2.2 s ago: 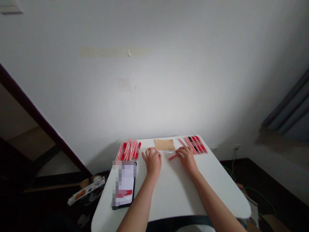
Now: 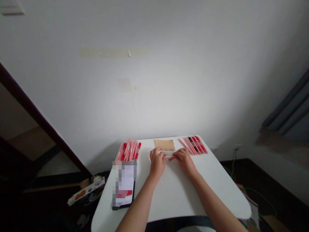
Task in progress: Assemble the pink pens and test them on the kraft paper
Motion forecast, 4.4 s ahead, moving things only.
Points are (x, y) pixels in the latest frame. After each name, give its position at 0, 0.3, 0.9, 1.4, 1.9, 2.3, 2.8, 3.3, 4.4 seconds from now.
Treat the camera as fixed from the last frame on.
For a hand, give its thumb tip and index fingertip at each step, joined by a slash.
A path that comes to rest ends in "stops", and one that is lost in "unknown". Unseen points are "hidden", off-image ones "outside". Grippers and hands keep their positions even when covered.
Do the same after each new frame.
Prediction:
pink pen front section: hidden hidden hidden hidden (157, 152) (161, 152) (162, 152) (163, 152) (165, 154)
left hand: (165, 156)/(166, 156) (165, 155)/(166, 155) (163, 155)/(164, 152) (158, 156)/(158, 153) (157, 153)/(156, 155) (160, 154)/(159, 153) (161, 154)/(161, 152) (161, 155)/(161, 152) (165, 156)/(166, 154)

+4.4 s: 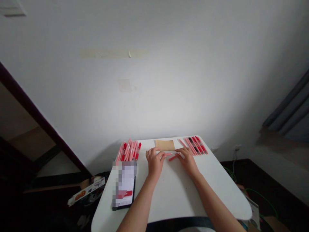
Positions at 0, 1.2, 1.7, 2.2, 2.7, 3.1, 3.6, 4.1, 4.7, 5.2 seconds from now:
pink pen barrel: (173, 158) (173, 158) (173, 158) (173, 158) (173, 157) (174, 155) (180, 149) (179, 150) (176, 151) (174, 152)
right hand: (177, 154)/(174, 151) (175, 155)/(174, 156) (176, 153)/(174, 151) (178, 154)/(175, 151) (176, 156)/(173, 156) (177, 154)/(175, 155) (183, 149)/(181, 148) (183, 149)/(180, 148) (181, 151)/(178, 150) (178, 151)/(176, 151)

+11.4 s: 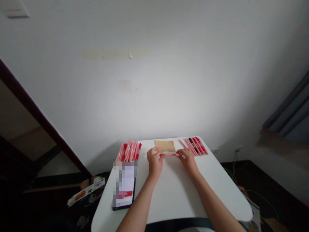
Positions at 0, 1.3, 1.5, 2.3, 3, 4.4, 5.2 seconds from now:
pink pen barrel: (174, 155) (174, 155) (174, 153) (174, 154) (174, 153) (186, 155) (186, 156)
left hand: (164, 155)/(164, 155) (164, 155)/(165, 154) (164, 154)/(164, 154) (164, 153)/(163, 155) (163, 153)/(164, 153) (169, 163)/(169, 158) (169, 163)/(170, 158)
right hand: (176, 154)/(176, 154) (179, 152)/(178, 155) (177, 153)/(177, 149) (177, 153)/(177, 154) (178, 154)/(179, 155) (197, 144)/(192, 152) (196, 145)/(191, 152)

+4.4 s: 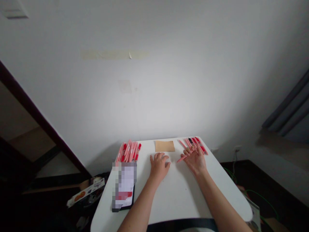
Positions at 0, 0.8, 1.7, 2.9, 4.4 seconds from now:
kraft paper: (165, 146) (165, 146) (165, 146) (167, 149) (171, 151)
left hand: (169, 163)/(169, 158) (169, 164)/(169, 158) (169, 163)/(169, 158) (165, 160)/(162, 153) (165, 158)/(165, 156)
right hand: (197, 144)/(192, 152) (196, 145)/(191, 152) (195, 146)/(194, 151) (192, 145)/(186, 145) (177, 154)/(176, 153)

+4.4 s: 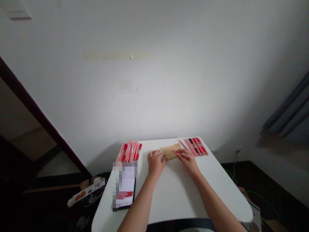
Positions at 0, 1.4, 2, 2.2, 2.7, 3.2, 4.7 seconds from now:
pink pen barrel: (181, 153) (181, 154) (181, 154) (181, 154) (182, 153) (188, 151) (191, 157)
left hand: (165, 158)/(165, 156) (169, 163)/(167, 156) stops
right hand: (177, 154)/(177, 153) (174, 157)/(174, 158) (175, 157)/(175, 158) (176, 157)/(175, 158) (176, 157)/(176, 157) (183, 149)/(180, 152) (199, 146)/(195, 159)

